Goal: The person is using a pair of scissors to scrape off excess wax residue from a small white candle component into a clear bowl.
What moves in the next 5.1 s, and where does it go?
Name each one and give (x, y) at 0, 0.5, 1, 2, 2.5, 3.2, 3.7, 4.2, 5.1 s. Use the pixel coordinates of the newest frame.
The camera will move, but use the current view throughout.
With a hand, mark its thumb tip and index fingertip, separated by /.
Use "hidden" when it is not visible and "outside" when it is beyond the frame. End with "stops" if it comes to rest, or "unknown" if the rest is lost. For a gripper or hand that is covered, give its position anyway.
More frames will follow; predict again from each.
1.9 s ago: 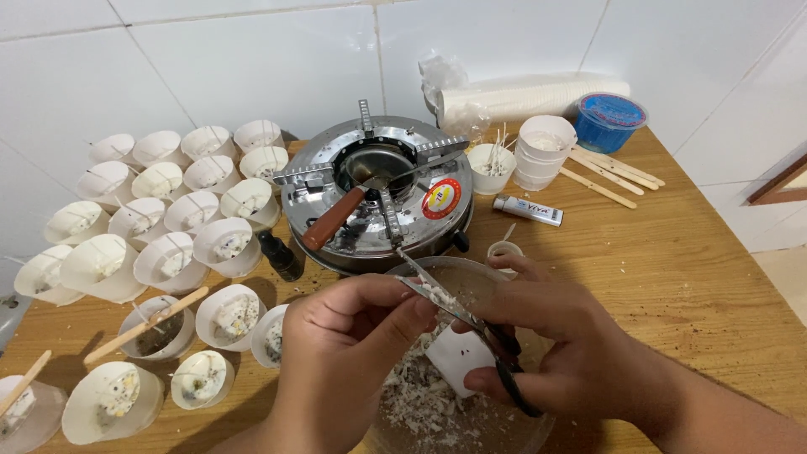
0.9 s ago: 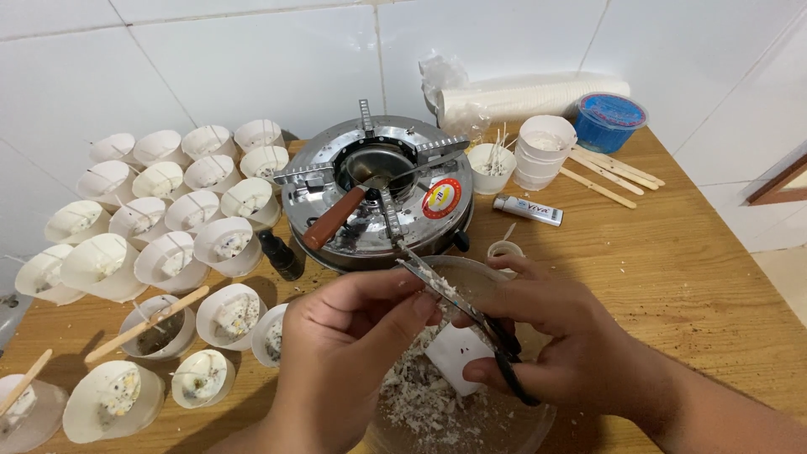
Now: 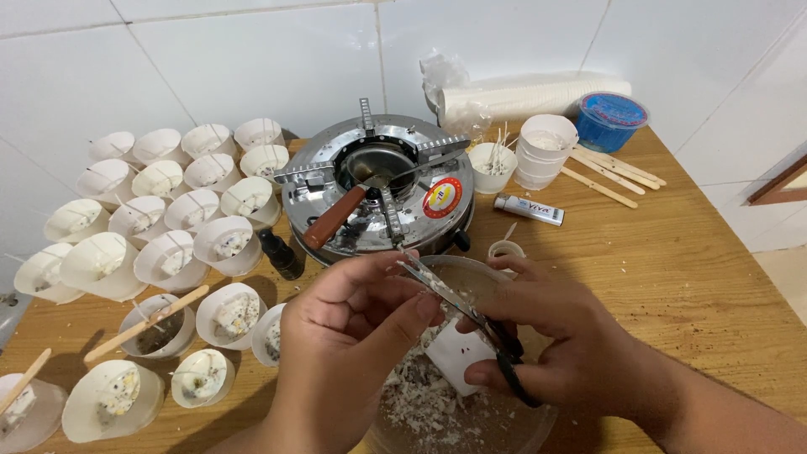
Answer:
black-handled scissors: (478, 320) (478, 322) (480, 328) (480, 326) (480, 327) (481, 333) (486, 333) (559, 359) (552, 346)
left hand: (429, 307)/(410, 263) (425, 306)/(404, 263) (425, 305)/(404, 262) (428, 307)/(403, 261) (430, 308)/(401, 256) (434, 316)/(397, 268) (435, 316)/(401, 273) (428, 346)/(449, 330) (425, 389)/(433, 349)
right hand: (467, 375)/(462, 334) (467, 379)/(461, 333) (470, 389)/(455, 330) (471, 389)/(458, 331) (473, 389)/(468, 343) (472, 389)/(473, 350) (478, 384)/(475, 349) (591, 419)/(583, 390) (563, 398)/(588, 396)

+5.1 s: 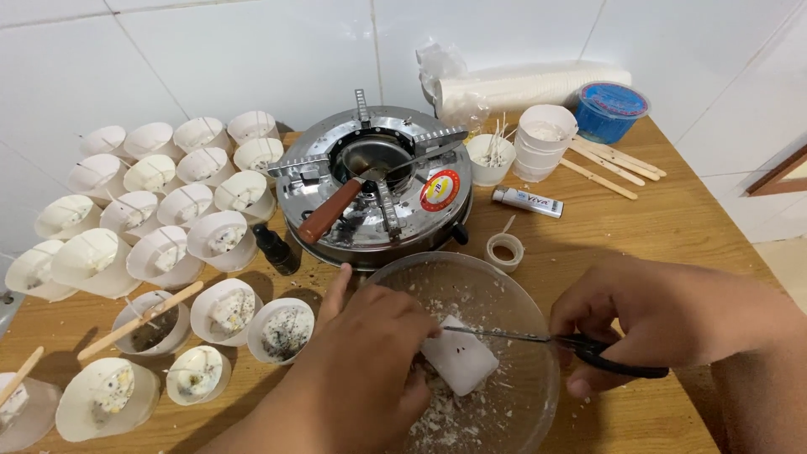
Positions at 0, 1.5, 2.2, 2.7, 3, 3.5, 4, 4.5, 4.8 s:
black-handled scissors: (552, 339) (551, 327) (562, 327) (551, 312) (530, 297) (490, 314) stops
small white wax piece: hidden hidden (462, 332) (445, 284) (432, 273) (436, 283) (453, 294) stops
left hand: (424, 384)/(431, 344) (443, 435)/(426, 407) (452, 339)/(448, 341) (437, 290)/(439, 291) (421, 282)/(422, 287) (422, 294)/(425, 285) (440, 300)/(443, 298) (443, 305)/(438, 301) (442, 304)/(424, 319)
right hand: (563, 392)/(589, 389) (556, 376)/(579, 374) (571, 387)/(587, 371) (559, 374)/(535, 340) (534, 363)/(512, 314) (486, 377)/(453, 299) (484, 376)/(457, 303) (486, 375)/(476, 323) (484, 371)/(469, 318)

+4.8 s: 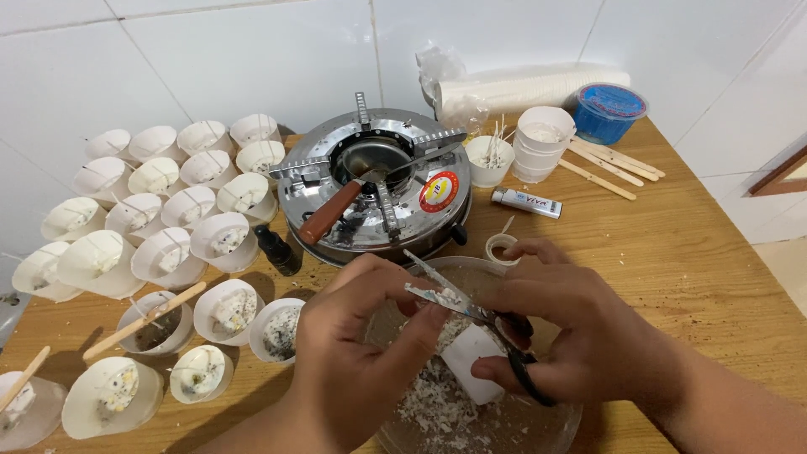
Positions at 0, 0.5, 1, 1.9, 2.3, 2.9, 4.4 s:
left hand: (437, 303)/(419, 317) (433, 301)/(424, 315) (434, 304)/(430, 304) (427, 298)/(411, 317) (428, 300)/(420, 305) stops
right hand: (478, 369)/(464, 316) (475, 362)/(464, 316) (478, 379)/(475, 330) (473, 363)/(452, 304) (477, 378)/(481, 333) (472, 367)/(483, 326) (473, 346)/(470, 306)

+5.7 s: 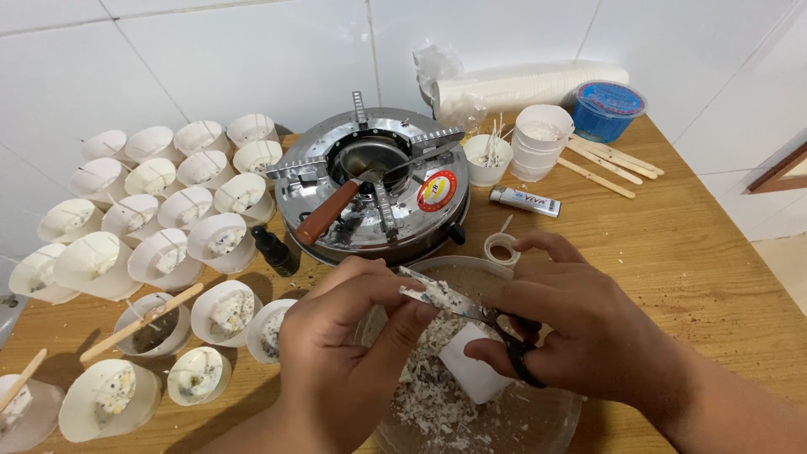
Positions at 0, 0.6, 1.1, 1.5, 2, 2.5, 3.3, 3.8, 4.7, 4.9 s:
small white wax piece: (432, 294) (432, 299) (426, 295) (419, 300) (420, 294) (422, 292) (417, 297) stops
right hand: (470, 347)/(491, 323) (473, 365)/(489, 321) (472, 350)/(494, 320) (471, 352)/(490, 323) (472, 352)/(482, 312) (470, 348)/(484, 315) (472, 349)/(492, 322) (473, 351)/(493, 321) (474, 334)/(494, 316) (477, 327)/(497, 316)

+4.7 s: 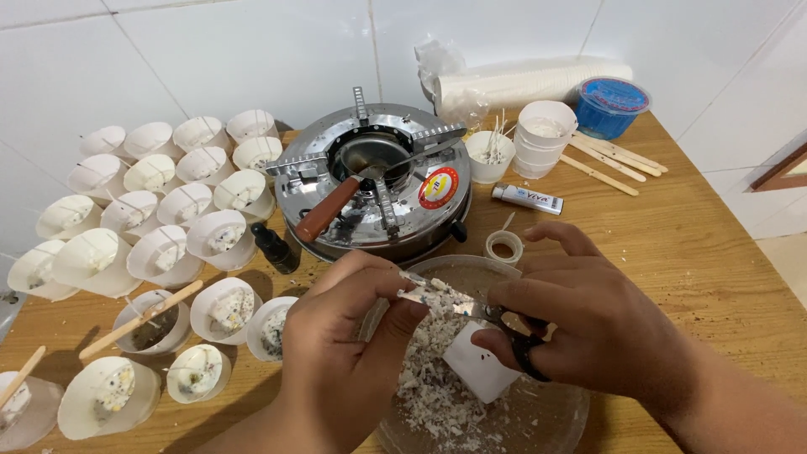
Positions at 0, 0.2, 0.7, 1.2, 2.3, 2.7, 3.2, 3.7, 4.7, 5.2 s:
black-handled scissors: (479, 309) (481, 308) (479, 311) (504, 293) (583, 357) (576, 358) (582, 380) (485, 347) (494, 368) (491, 362)
left hand: (416, 293)/(412, 295) (418, 293)/(406, 305) (413, 291)/(410, 290) (433, 299)/(436, 289) (432, 363)/(423, 371) (442, 425)/(423, 365) (428, 305)/(455, 307) (391, 293)/(439, 299) (393, 285)/(438, 296) (392, 285)/(437, 299)
right hand: (475, 333)/(496, 315) (479, 326)/(499, 314) (478, 334)/(501, 320) (503, 322)/(515, 299) (626, 417)/(626, 387) (610, 419)/(619, 392) (623, 445)/(618, 397) (522, 406)/(548, 368) (574, 351)/(549, 367) (574, 332)/(556, 354)

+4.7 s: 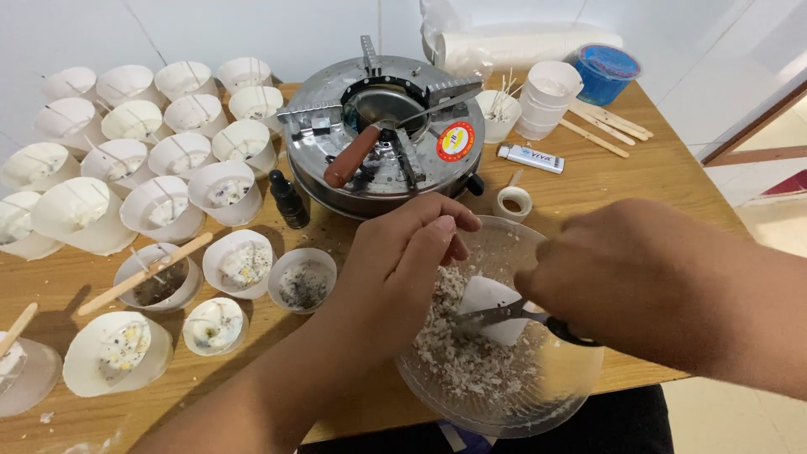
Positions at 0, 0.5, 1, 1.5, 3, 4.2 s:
right hand: (591, 288)/(567, 304) (590, 272)/(572, 293) (594, 263)/(581, 290) (600, 268)/(578, 294) (603, 274)/(561, 296) (591, 317)/(580, 288)

